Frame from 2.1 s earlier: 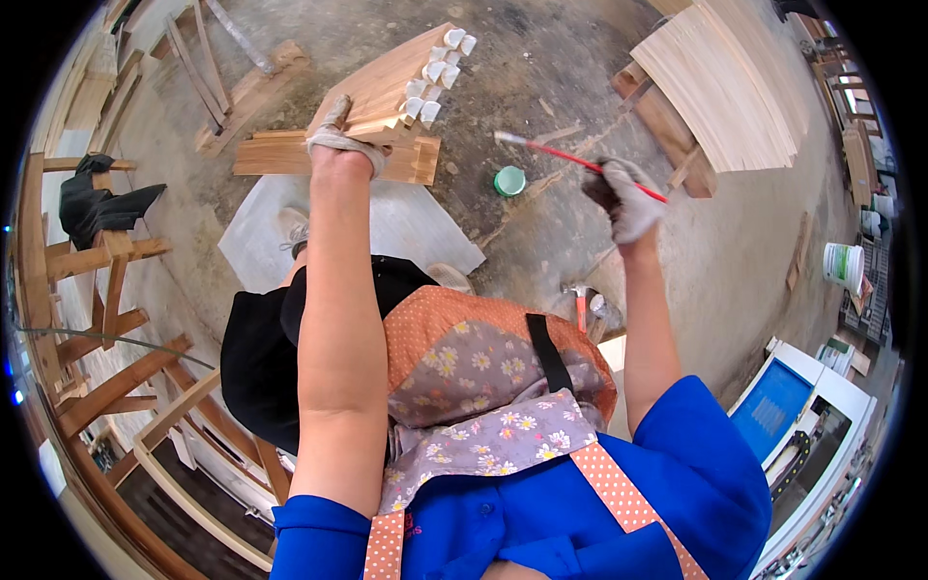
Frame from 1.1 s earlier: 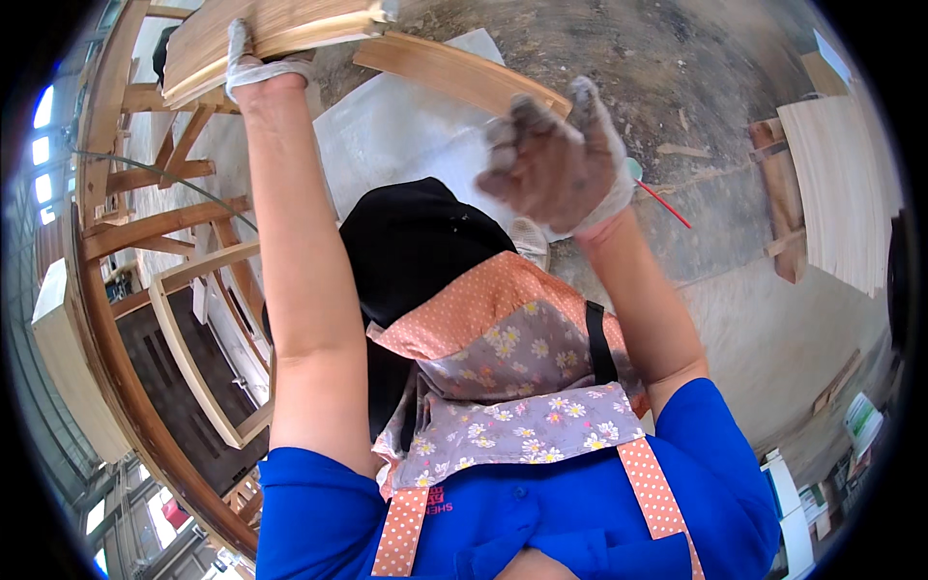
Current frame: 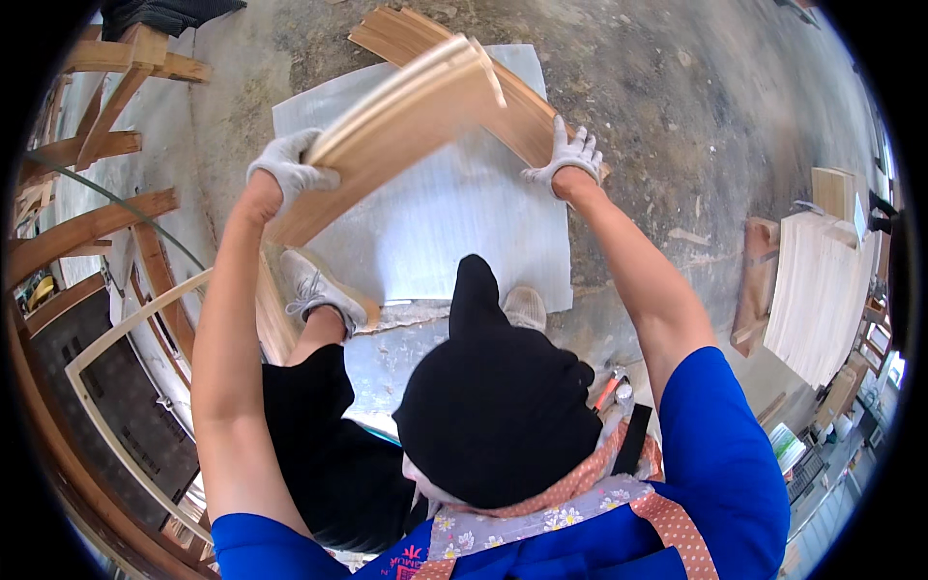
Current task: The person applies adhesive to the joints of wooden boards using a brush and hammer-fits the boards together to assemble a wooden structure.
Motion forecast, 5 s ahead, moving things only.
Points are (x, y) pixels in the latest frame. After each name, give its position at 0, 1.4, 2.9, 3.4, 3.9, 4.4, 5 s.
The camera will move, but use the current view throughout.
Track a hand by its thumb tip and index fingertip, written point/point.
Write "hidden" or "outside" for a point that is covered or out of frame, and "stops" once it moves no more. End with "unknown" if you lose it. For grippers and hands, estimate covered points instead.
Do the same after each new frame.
red-handled glue brush: (677, 307) (677, 307) (677, 307) (677, 307) (684, 301) (679, 297) (721, 342)
bundle of short notched boards: (389, 138) (450, 198) (618, 310) stops
long notched wooden board: (508, 109) (602, 108) (595, 208) (545, 170) (673, 237) (780, 281) (753, 250)
left hand: (333, 177)/(333, 142) (413, 159)/(414, 155) (405, 149)/(397, 112) (394, 140)/(386, 113) (487, 109)/(480, 81) (642, 115)/(622, 90) (616, 112)/(601, 93)
right hand: (534, 175)/(564, 120) (653, 209)/(631, 204) (614, 207)/(650, 170) (614, 228)/(619, 218) (656, 265)/(651, 265) (646, 258)/(643, 256) (700, 319)/(697, 311)

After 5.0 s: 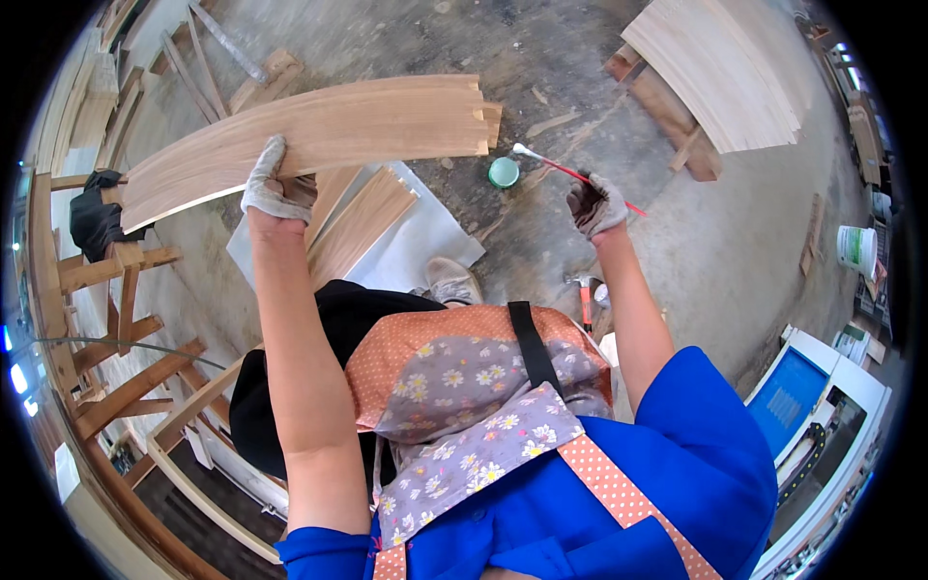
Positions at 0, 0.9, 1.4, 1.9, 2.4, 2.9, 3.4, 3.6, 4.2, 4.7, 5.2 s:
red-handled glue brush: (577, 175) (615, 157) (641, 150) (634, 147) (656, 149) (628, 178) (645, 165) (658, 149) (703, 130) (639, 179) (483, 137)
long notched wooden board: (304, 133) (337, 124) (340, 127) (342, 132) (337, 128) (331, 127) (318, 127) (260, 140) (326, 137) (322, 161) (369, 168)
left hand: (280, 140)/(280, 134) (301, 135)/(303, 126) (297, 141)/(298, 131) (300, 145)/(302, 135) (291, 147)/(292, 137) (290, 148)/(292, 140) (287, 146)/(287, 136) (290, 138)/(278, 129) (301, 157)/(306, 141) (290, 180)/(298, 165) (331, 175)/(338, 160)
right hand: (597, 177)/(587, 173) (645, 160)/(625, 151) (682, 163)/(660, 151) (661, 150)/(641, 140) (690, 163)/(671, 150) (658, 176)/(638, 171) (680, 169)/(658, 159) (706, 167)/(679, 150) (754, 186)/(721, 140) (603, 190)/(620, 151) (477, 161)/(473, 124)

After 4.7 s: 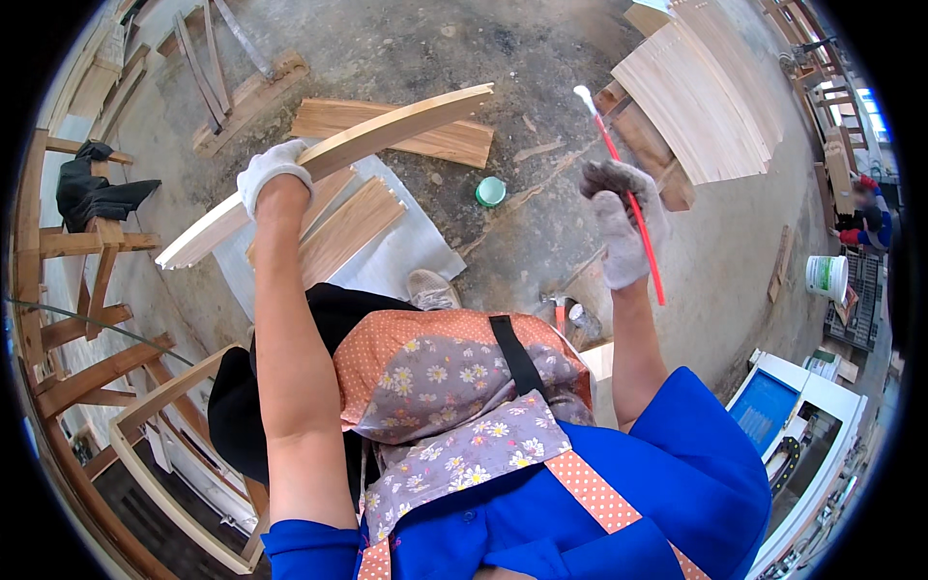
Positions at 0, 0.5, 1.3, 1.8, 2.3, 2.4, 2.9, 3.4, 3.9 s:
red-handled glue brush: (626, 188) (491, 142) (485, 78) (568, 110) (531, 170) (527, 172) (519, 205) (549, 184) (565, 165)
long notched wooden board: (326, 155) (376, 164) (359, 96) (304, 133) (305, 135) stops
left hand: (294, 169)/(303, 155) (336, 167)/(345, 155) (386, 126)/(378, 115) (298, 133)/(293, 131) (290, 138)/(288, 139) (290, 139)/(288, 139) (288, 141)/(287, 140) stops
right hand: (595, 197)/(610, 165) (478, 167)/(480, 132) (429, 84)/(444, 72) (642, 113)/(585, 92) (582, 165)/(548, 161) (572, 164)/(541, 160) (533, 218)/(518, 200) (584, 202)/(562, 181) (605, 187)/(586, 162)

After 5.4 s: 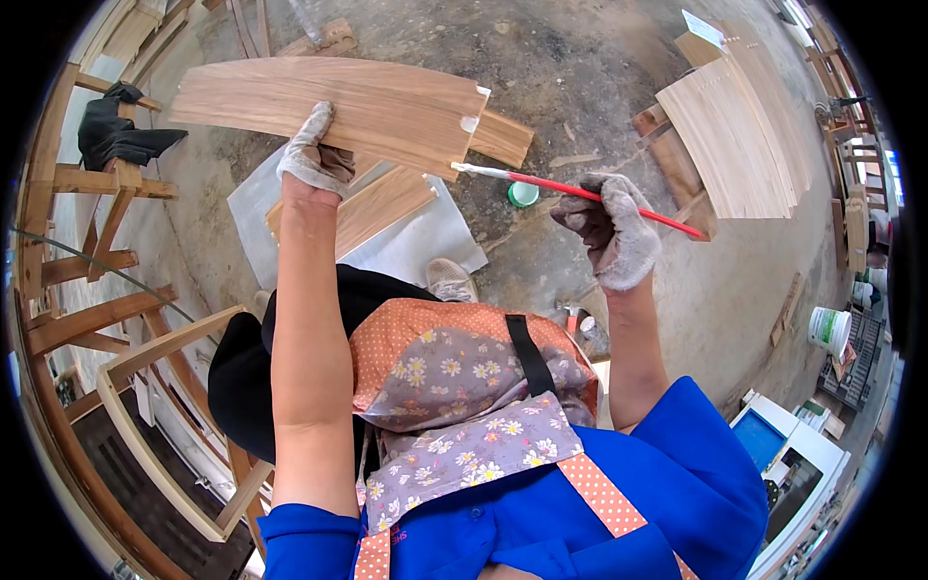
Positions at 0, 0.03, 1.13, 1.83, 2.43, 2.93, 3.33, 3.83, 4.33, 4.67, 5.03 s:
red-handled glue brush: (577, 191) (575, 191) (565, 199) (565, 214) stops
long notched wooden board: (334, 104) (333, 105) (200, 147) (153, 291) (160, 268) (164, 260) (162, 269) (160, 261) (167, 257) (166, 240) (161, 235)
wooden-handled mallet: (590, 329) (590, 329) (590, 329) (590, 329) (590, 329) (595, 345) (595, 338) (576, 311) (552, 291) (498, 239) (480, 227)
left hand: (326, 110)/(323, 107) (327, 110)/(325, 106) (197, 157)/(192, 148) (203, 265)/(187, 272) (215, 246)/(205, 254) (200, 247)/(200, 249) (200, 254)/(189, 258) (215, 244)/(202, 249) (223, 242)/(208, 246) (221, 224)/(211, 232) (219, 221)/(208, 225)
right hand: (615, 187)/(591, 182) (611, 186)/(587, 182) (560, 189)/(556, 196) (524, 282)/(524, 283) (569, 320)/(581, 318) (561, 365)/(574, 374) (569, 379)/(579, 383) (591, 366)/(601, 366) (586, 342)/(595, 339) (512, 281)/(518, 270) (508, 284)/(511, 269)

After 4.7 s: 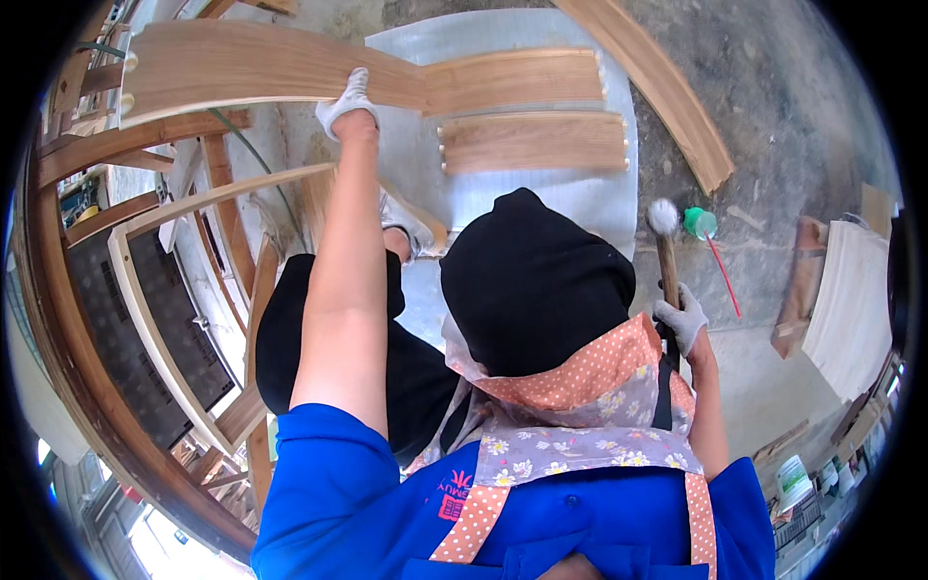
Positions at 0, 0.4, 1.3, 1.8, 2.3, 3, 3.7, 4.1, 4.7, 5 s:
long notched wooden board: (278, 64) (275, 55) (284, 50) (300, 36) (293, 35) (323, 58) stops
wooden-handled mallet: (667, 261) (658, 237) (658, 217) (623, 111) outside (669, 242) (640, 256) (640, 276) stops
left hand: (365, 70)/(344, 72) (365, 65)/(346, 64) (375, 74)/(354, 76) (330, 34)/(322, 47) (339, 39)/(333, 48) (416, 128)/(406, 127) (457, 147)/(450, 137) (481, 185)/(469, 172) (494, 163)/(485, 161) (619, 41)/(601, 68)
right hand: (656, 307)/(662, 295) (651, 306)/(658, 293) (653, 296)/(658, 280) (663, 211)/(672, 212) outside (665, 303)/(674, 298) (635, 262)/(665, 230) (669, 157)/(702, 121) (670, 149)/(695, 110) (683, 130)/(677, 114)

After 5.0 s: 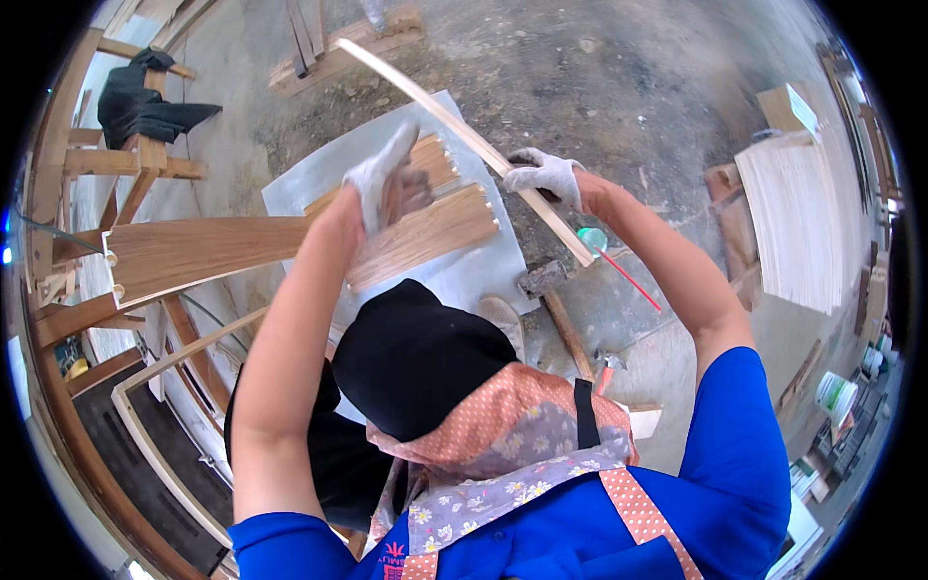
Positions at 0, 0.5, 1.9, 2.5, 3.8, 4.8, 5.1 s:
red-handled glue brush: (629, 278) (629, 278) (635, 273) (614, 262) (710, 290) (734, 301) (734, 292)
long grooved wooden board: (471, 142) (514, 100) (456, 149) (455, 153) (454, 135) stops
left hand: (412, 142)/(421, 164) (527, 91)/(501, 78) (437, 141)/(424, 131) (433, 141)/(420, 135) (427, 137)/(413, 126) (416, 139)/(410, 130) (418, 143)/(412, 130)
right hand: (513, 181)/(515, 162) (658, 323)/(638, 323) (647, 270)/(638, 269) (613, 249)/(609, 252) (739, 305)/(728, 297) (766, 322)/(749, 312) (761, 314)/(749, 301)

